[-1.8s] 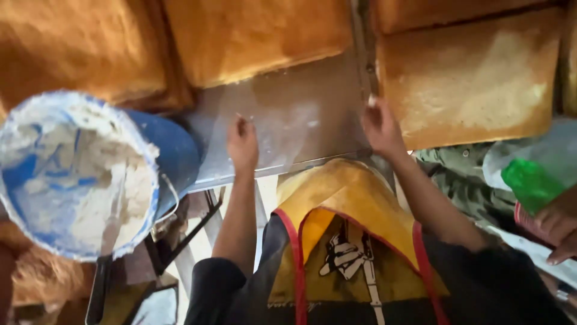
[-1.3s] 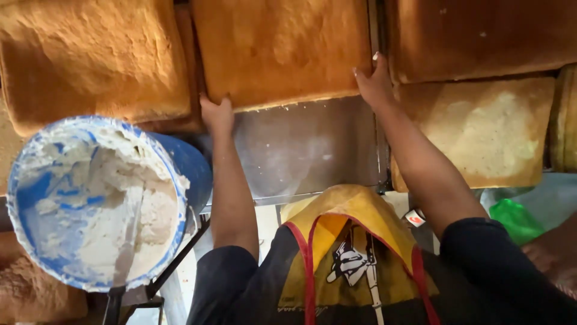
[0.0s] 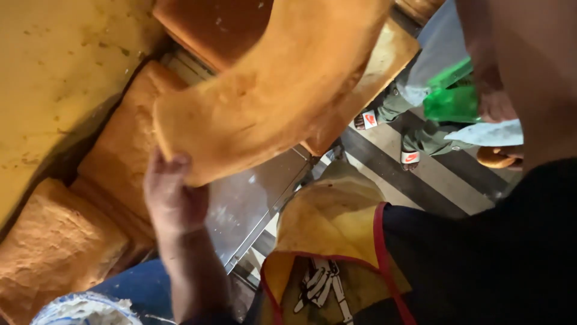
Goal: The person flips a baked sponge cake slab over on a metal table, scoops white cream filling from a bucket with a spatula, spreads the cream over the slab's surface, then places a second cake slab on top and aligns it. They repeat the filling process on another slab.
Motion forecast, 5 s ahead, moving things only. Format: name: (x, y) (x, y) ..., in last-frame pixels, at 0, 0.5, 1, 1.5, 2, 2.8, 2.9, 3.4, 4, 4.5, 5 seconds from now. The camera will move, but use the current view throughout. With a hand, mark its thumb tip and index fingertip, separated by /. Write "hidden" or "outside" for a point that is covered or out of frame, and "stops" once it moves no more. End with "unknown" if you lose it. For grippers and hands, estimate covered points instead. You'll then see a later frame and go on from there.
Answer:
golden-brown sponge cake slab: (279, 95) (326, 79) (325, 93) (327, 98) (340, 101) (333, 107) (333, 98) (267, 191) stops
left hand: (185, 158)/(186, 126) (306, 164)/(293, 158) (306, 158)/(296, 154) (310, 161)/(301, 155) (318, 163)/(304, 159) (311, 155)/(302, 146) (293, 148)/(288, 139) (249, 127)/(237, 125) (266, 292)/(252, 294) outside outside

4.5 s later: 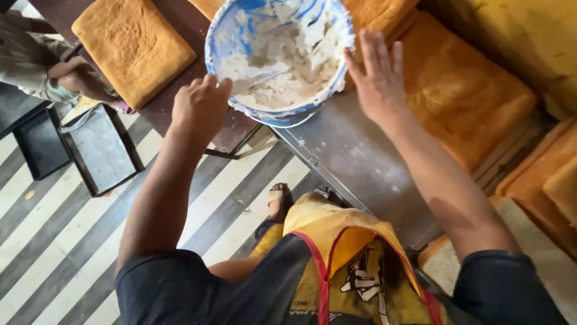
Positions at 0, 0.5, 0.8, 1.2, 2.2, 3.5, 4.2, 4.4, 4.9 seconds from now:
long metal spatula with black handle: (236, 79) (185, 53) (180, 56) (219, 69) (274, 94) (253, 57) (212, 21) (213, 22) (401, 144)
left hand: (219, 99)/(224, 90) (168, 70)/(185, 55) (143, 79)/(159, 67) (199, 122)/(196, 101) (267, 141)/(276, 120) (252, 65)/(251, 65) (208, 54)/(210, 34) (209, 57)/(205, 34) (344, 165)/(358, 150)
right hand: (363, 78)/(347, 51) (358, 111)/(352, 77) (343, 74)/(338, 34) (326, 83)/(339, 41) (327, 72)/(314, 55) (384, 165)/(398, 142) (406, 182)/(423, 163) (409, 187)/(429, 171) (413, 215)/(442, 214)

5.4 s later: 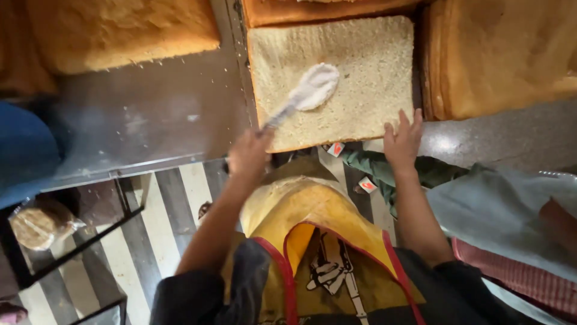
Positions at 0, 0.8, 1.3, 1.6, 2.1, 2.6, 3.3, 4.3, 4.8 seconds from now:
long metal spatula with black handle: (284, 112) (328, 134) (292, 116) (339, 138) (245, 121) (300, 132) (314, 107) (298, 119) (237, 128)
left hand: (260, 150)/(269, 133) (308, 161)/(312, 150) (288, 152)/(288, 139) (320, 163)/(322, 152) (239, 152)/(237, 142) (294, 159)/(295, 148) (300, 139)/(301, 125) (293, 147)/(291, 132) (250, 161)/(245, 148)
right hand: (384, 126)/(398, 111) (375, 122)/(371, 111) (387, 116)/(371, 110) (392, 117)/(373, 110) (380, 114)/(368, 107) (384, 117)/(367, 111) (376, 125)/(370, 119) (343, 66)/(331, 63) (338, 66)/(329, 65)

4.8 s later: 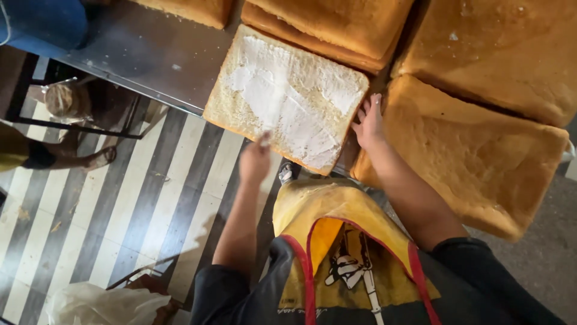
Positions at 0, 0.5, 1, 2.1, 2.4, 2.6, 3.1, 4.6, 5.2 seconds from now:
long metal spatula with black handle: (272, 113) (316, 152) (321, 148) (317, 153) (312, 163) (300, 158) (231, 110) (218, 106) (222, 59)
left hand: (272, 147)/(271, 134) (295, 179)/(297, 166) (297, 169)/(303, 158) (298, 177)/(303, 165) (295, 190)/(299, 178) (284, 189)/(288, 178) (223, 139)/(223, 127) (195, 125)/(210, 117) (195, 70)/(207, 61)
right hand: (384, 96)/(372, 92) (371, 98)/(364, 93) (375, 99)/(368, 96) (386, 95)/(371, 93) (384, 95)/(370, 93) (382, 94)/(369, 93) (352, 127)/(358, 116) (375, 137)/(369, 132) (373, 142)/(369, 138)

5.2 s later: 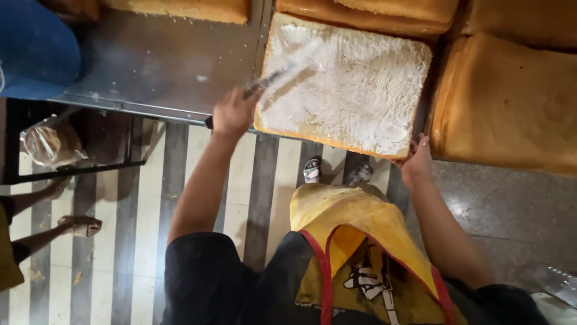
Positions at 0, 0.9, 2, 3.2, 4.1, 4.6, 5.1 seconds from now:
long metal spatula with black handle: (269, 81) (322, 112) (287, 166) (372, 159) (269, 114) (261, 130) (261, 138)
left hand: (244, 97)/(254, 86) (307, 142)/(310, 131) (275, 180)/(279, 172) (353, 182)/(356, 172) (274, 145)/(270, 136) (265, 161)/(264, 147) (254, 166)/(259, 152)
right hand: (428, 137)/(420, 132) (425, 134)/(416, 128) (429, 134)/(419, 126) (427, 127)/(406, 120) (405, 127)/(391, 121) (390, 127)/(381, 123) (403, 130)/(399, 126)

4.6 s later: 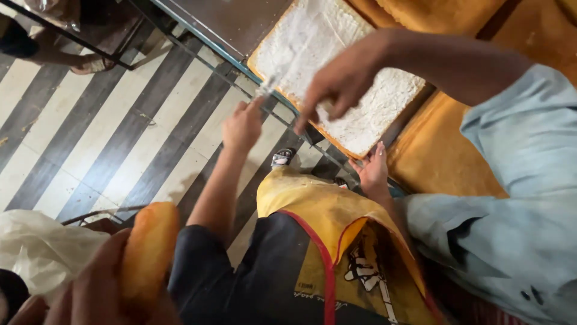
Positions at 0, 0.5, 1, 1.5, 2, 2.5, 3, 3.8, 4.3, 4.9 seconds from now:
long metal spatula with black handle: (270, 83) (267, 91) (262, 25) (358, 79) (319, 73) (332, 81) (339, 63) (412, 134) (348, 149) (326, 128)
left hand: (259, 115)/(264, 102) (246, 113)/(257, 103) (246, 56)/(260, 42) (346, 113)/(349, 96) (302, 105)/(306, 92) (318, 111)/(322, 99) (314, 80)/(328, 71) (386, 147)/(394, 137) (322, 165)/(329, 157) (299, 145)/(311, 137)
right hand: (384, 145)/(378, 139) (394, 154)/(392, 148) (416, 180)/(419, 173) (409, 184)/(414, 179) (409, 182)/(415, 179) (384, 192)/(375, 199) (406, 243)/(384, 231) (411, 177)/(416, 174) (396, 173)/(410, 166) (409, 170)/(411, 162)

